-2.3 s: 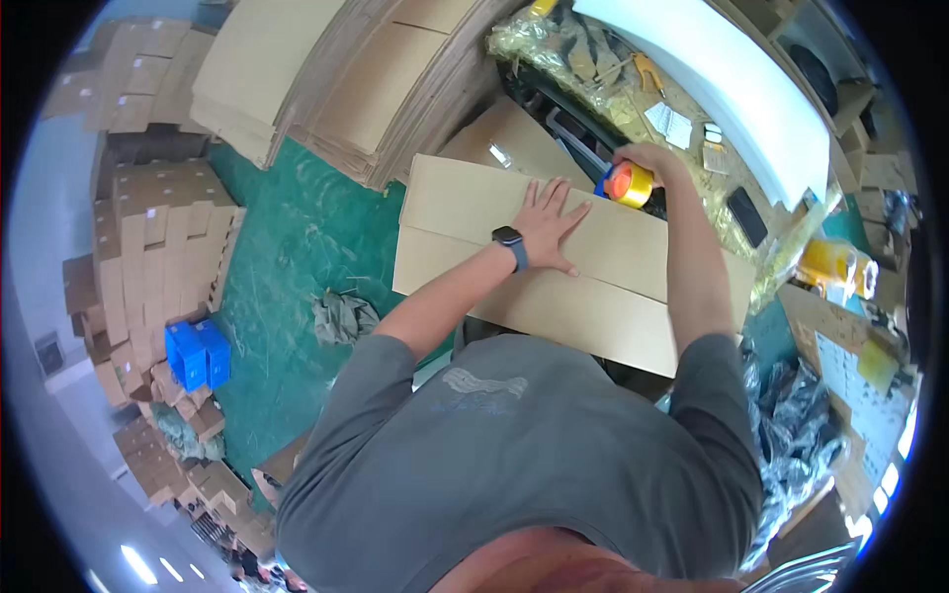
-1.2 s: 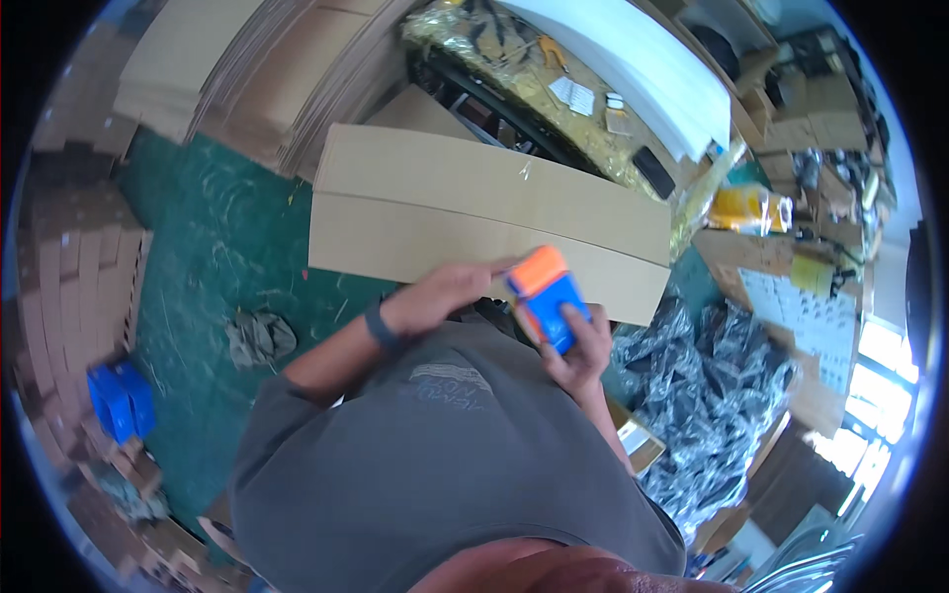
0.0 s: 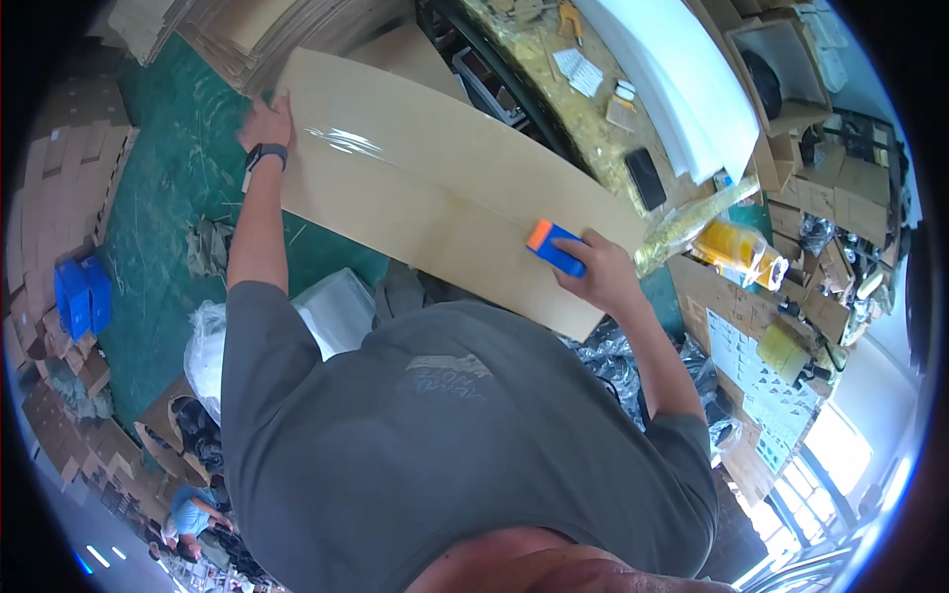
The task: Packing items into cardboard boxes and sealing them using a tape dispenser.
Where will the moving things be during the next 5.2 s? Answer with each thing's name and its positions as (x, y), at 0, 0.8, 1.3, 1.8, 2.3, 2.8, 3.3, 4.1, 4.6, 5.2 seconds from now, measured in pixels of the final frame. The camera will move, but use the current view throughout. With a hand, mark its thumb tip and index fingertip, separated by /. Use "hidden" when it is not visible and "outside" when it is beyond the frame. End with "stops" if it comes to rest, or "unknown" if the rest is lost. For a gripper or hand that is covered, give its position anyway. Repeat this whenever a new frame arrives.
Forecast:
long cardboard box: (452, 193) (469, 213) (451, 195) (473, 170) (491, 182) (521, 185) stops
orange and blue tape dispenser: (558, 248) (627, 249) (687, 206) stops
black saddle in plastic bag: hidden hidden hidden hidden (611, 363) (614, 346) (663, 353) (477, 123) (440, 83) (451, 88)
black saddle in plastic bag: hidden hidden hidden hidden hidden (614, 389) (614, 389) (531, 221) (452, 128) (463, 120)
left hand: (280, 95)/(249, 103) (487, 178)/(451, 137) (286, 97)/(254, 114) (247, 57)/(271, 59) (327, 76)/(330, 71) (470, 188)/(465, 143) (623, 367)/(628, 346) (461, 139)/(455, 137) (435, 104)/(432, 86) (653, 353)/(671, 333)
right hand: (558, 267)/(555, 243) (628, 256)/(645, 234) (614, 261)/(612, 265) (608, 380)/(605, 362) (578, 353)/(582, 337) (592, 336)/(592, 350) (603, 375)/(609, 369) (563, 273)/(569, 262) (498, 139)/(504, 125) (652, 379)/(633, 390)

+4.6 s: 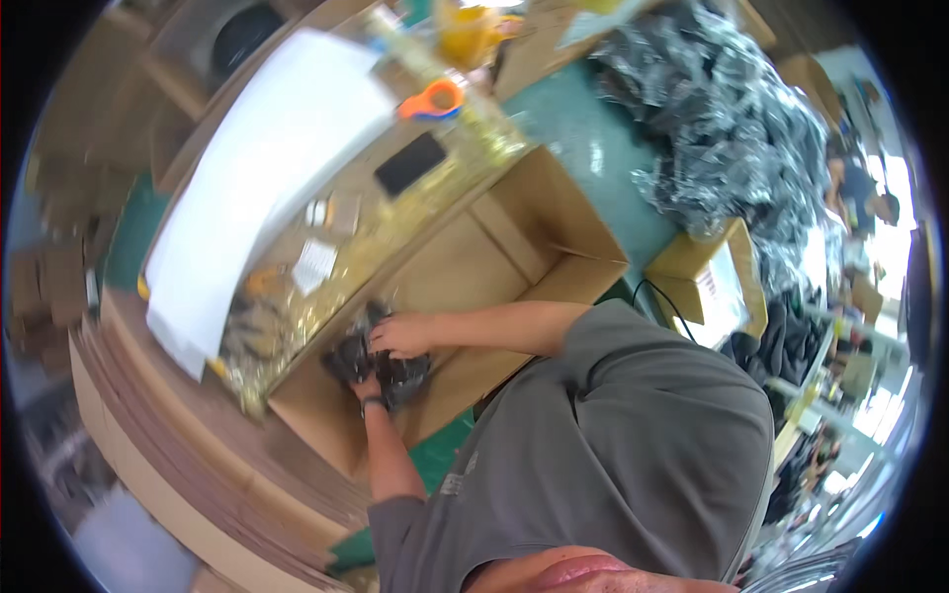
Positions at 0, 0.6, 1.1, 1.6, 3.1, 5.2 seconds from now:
black saddle in plastic bag: (397, 363) (390, 345) stops
black saddle in plastic bag: hidden (690, 108) (657, 150) (455, 282) hidden (418, 322)
black saddle in plastic bag: hidden hidden (701, 59) (600, 207) hidden (447, 303)
black saddle in plastic bag: hidden hidden hidden hidden (575, 180) (470, 273)
black saddle in plastic bag: hidden hidden hidden hidden (657, 71) (503, 259)
black saddle in plastic bag: hidden hidden hidden hidden (682, 190) (665, 176)
left hand: (376, 356)/(359, 355) (629, 164)/(604, 132) (637, 220)/(614, 206) (476, 309)/(465, 312) (615, 256)/(594, 239) (598, 221)/(582, 205)
right hand: (401, 342)/(387, 335) (658, 108)/(671, 126) (678, 67)/(698, 60) (643, 216)/(619, 188) (640, 74)/(631, 56) (665, 157)/(662, 179)

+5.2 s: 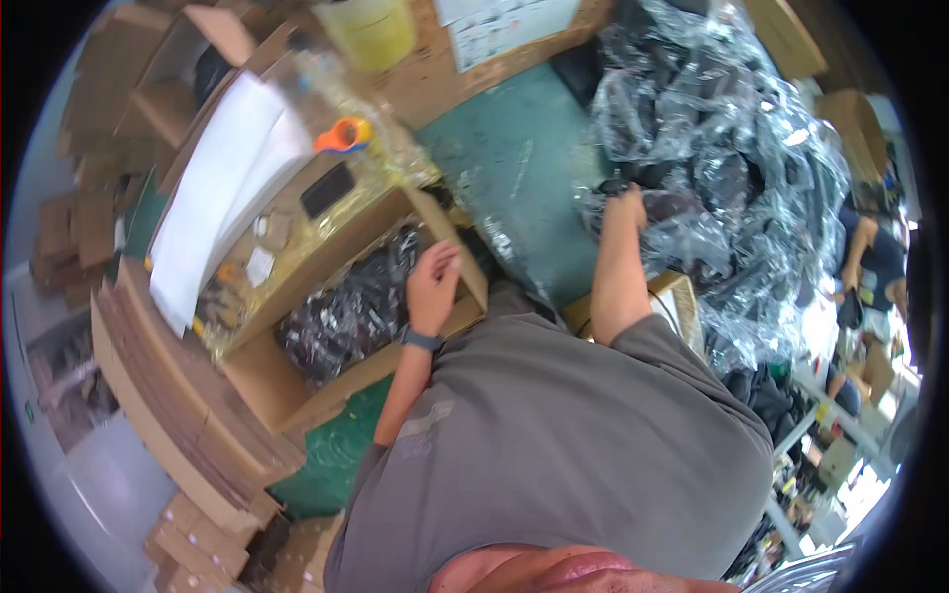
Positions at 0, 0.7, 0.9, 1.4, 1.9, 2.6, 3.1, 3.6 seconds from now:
black saddle in plastic bag: (630, 211) (557, 159) (493, 193) (438, 243) (452, 226) (454, 229) (438, 244) (438, 244)
left hand: (459, 259)/(451, 240) (545, 233)/(543, 206) (500, 280)/(475, 227) (372, 350)/(353, 336) (368, 350)/(359, 341) (371, 358)/(365, 351) (263, 165)/(255, 157) (251, 161)/(245, 155)
right hand: (631, 189)/(625, 213) (567, 250)/(570, 226) (514, 260)/(553, 218) (426, 249)/(433, 244) (450, 252)/(462, 217) (459, 257)/(463, 223) (608, 206)/(642, 164) (557, 261)/(577, 246)

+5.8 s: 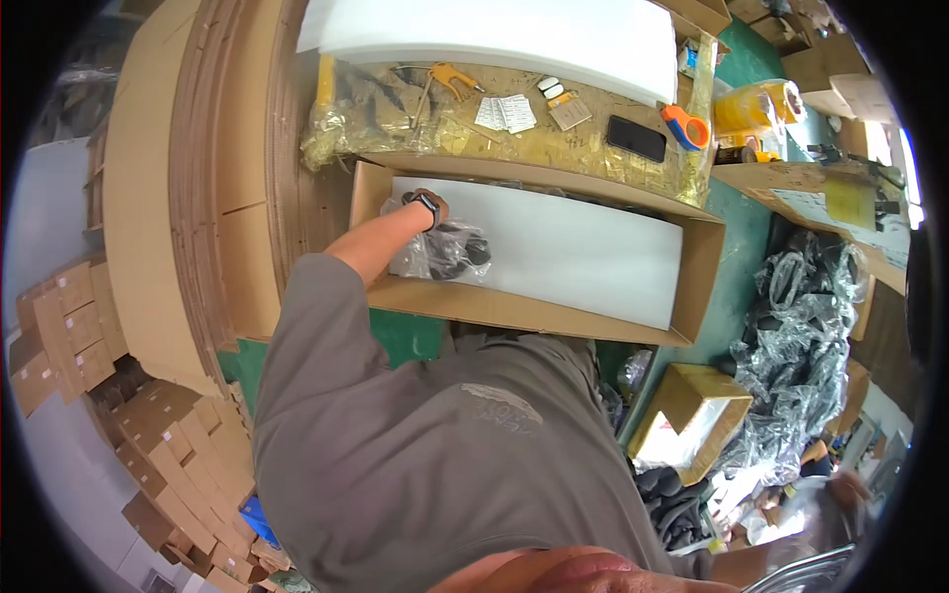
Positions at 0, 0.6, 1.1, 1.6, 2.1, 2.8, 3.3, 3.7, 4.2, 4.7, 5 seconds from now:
black saddle in plastic bag: (442, 249) (412, 235) (412, 203) (393, 224) stops
black saddle in plastic bag: hidden (488, 212) (438, 221) stops
black saddle in plastic bag: hidden hidden hidden (753, 263) (685, 277) (695, 317) (481, 253) (467, 227) stops
black saddle in plastic bag: hidden hidden hidden hidden (749, 279) (728, 317) (664, 278) (518, 230) (628, 244) (575, 235) (548, 232)
black saddle in plastic bag: hidden hidden hidden hidden (744, 221) (744, 221) (744, 221) (744, 221) (736, 219) (712, 231) (627, 239)
black saddle in plastic bag: hidden hidden hidden hidden hidden hidden hidden hidden (753, 317) (751, 308) (725, 308)
left hand: (424, 215)/(424, 210) (417, 209)/(421, 194) (430, 239)/(415, 206) (707, 311)/(725, 287) (693, 310)/(692, 267) (695, 331)/(696, 333) (491, 231)/(494, 222) (502, 210)/(504, 183) (677, 272)/(685, 239) (711, 278)/(705, 276) (639, 314)/(637, 299)
right hand: (774, 525)/(788, 512) (492, 244)/(492, 232) (658, 260)/(658, 249) (763, 282)/(754, 312) (734, 292)/(746, 302) (730, 321)/(726, 318) (653, 311)/(647, 296) (548, 267)/(548, 264) (722, 208)/(729, 237) (755, 308)/(761, 302) (725, 330)/(745, 308)

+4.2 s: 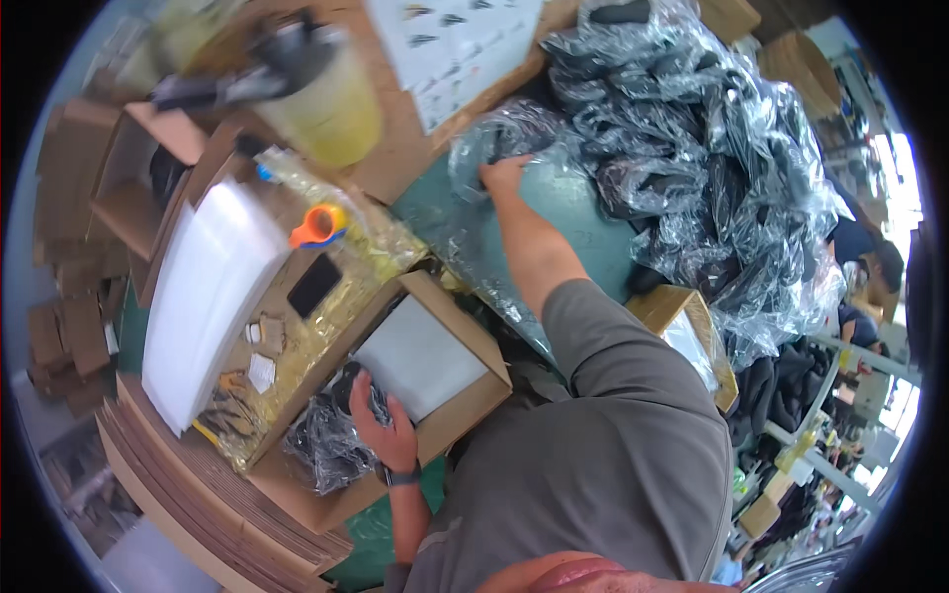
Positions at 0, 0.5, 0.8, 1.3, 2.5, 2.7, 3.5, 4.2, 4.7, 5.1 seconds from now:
long cardboard box: (383, 397) (383, 397) (383, 397) (383, 397) (383, 397) (383, 397) (383, 397) (365, 427) (382, 405) (357, 415)
black saddle in plastic bag: (504, 145) (391, 305) (332, 424) (403, 387) (389, 378) stops
black saddle in plastic bag: (645, 185) (630, 184) (612, 214) (472, 326) (403, 355) stops
black saddle in plastic bag: hidden hidden hidden hidden (652, 242) (642, 247) (406, 359) (389, 378) stops
black saddle in plastic bag: hidden hidden hidden hidden hidden hidden (418, 365) (385, 367) (385, 367) hidden
left hand: (388, 397)/(355, 376) (431, 350)/(445, 334) (401, 454)/(408, 428) (389, 366)/(391, 352) (433, 383)/(396, 374) (453, 372)/(418, 360) (442, 364)/(425, 341) (329, 440)/(305, 431) (334, 448)/(314, 454) (347, 484)/(304, 459)
right hand: (480, 160)/(529, 160) (629, 183)/(629, 166) (634, 235)/(629, 186) (523, 377)/(514, 325) (629, 247)/(673, 253) (627, 243)/(636, 250) (517, 353)/(487, 322) (409, 312)/(385, 292) (415, 339)/(432, 297) (442, 401)/(411, 358)

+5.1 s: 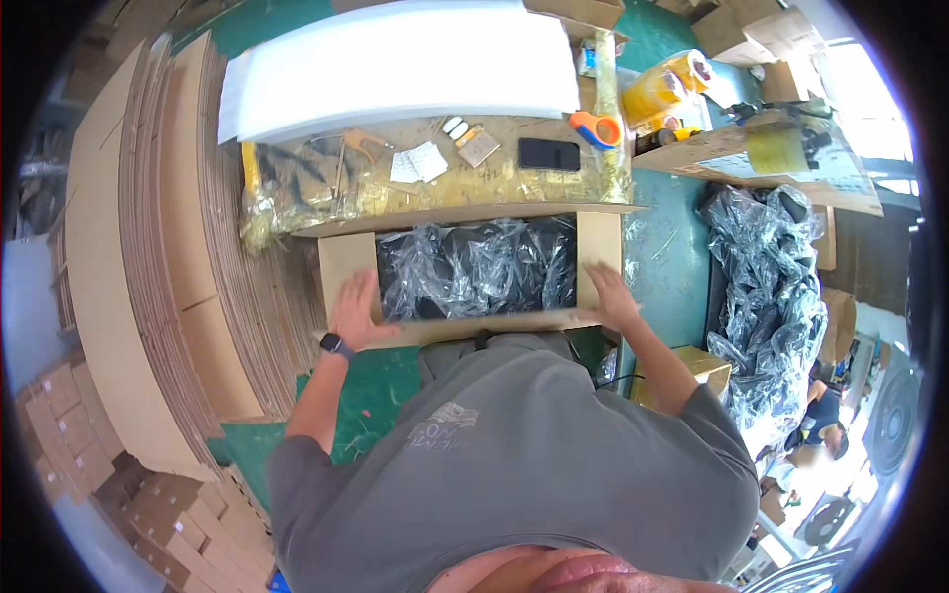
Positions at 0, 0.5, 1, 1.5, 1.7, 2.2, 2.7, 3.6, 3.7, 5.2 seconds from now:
long cardboard box: (474, 274) (476, 276) (483, 278) (473, 309) (475, 324) (457, 299) (436, 300) (425, 293) (451, 278) (457, 297)
orange and blue tape dispenser: (596, 130) (596, 130) (602, 130) (520, 234) (487, 242) (493, 387) (468, 370) (326, 320) (347, 291) (613, 143)
left hand: (398, 333)/(372, 274) (404, 291)/(359, 297) (455, 284)/(447, 239) (466, 311)/(460, 248) (472, 329)/(463, 271) (465, 292)/(453, 231) (426, 323)/(424, 323) (315, 275)/(317, 277) (318, 252)/(322, 263) (530, 283)/(509, 271)
right hand: (578, 317)/(587, 268) (527, 268)/(528, 239) (607, 140)/(608, 133) (522, 225)/(530, 213) (473, 223)/(484, 222) (489, 378)/(502, 367) (469, 367)/(478, 347) (346, 316)/(337, 298) (359, 306)/(352, 288) (610, 161)/(607, 142)

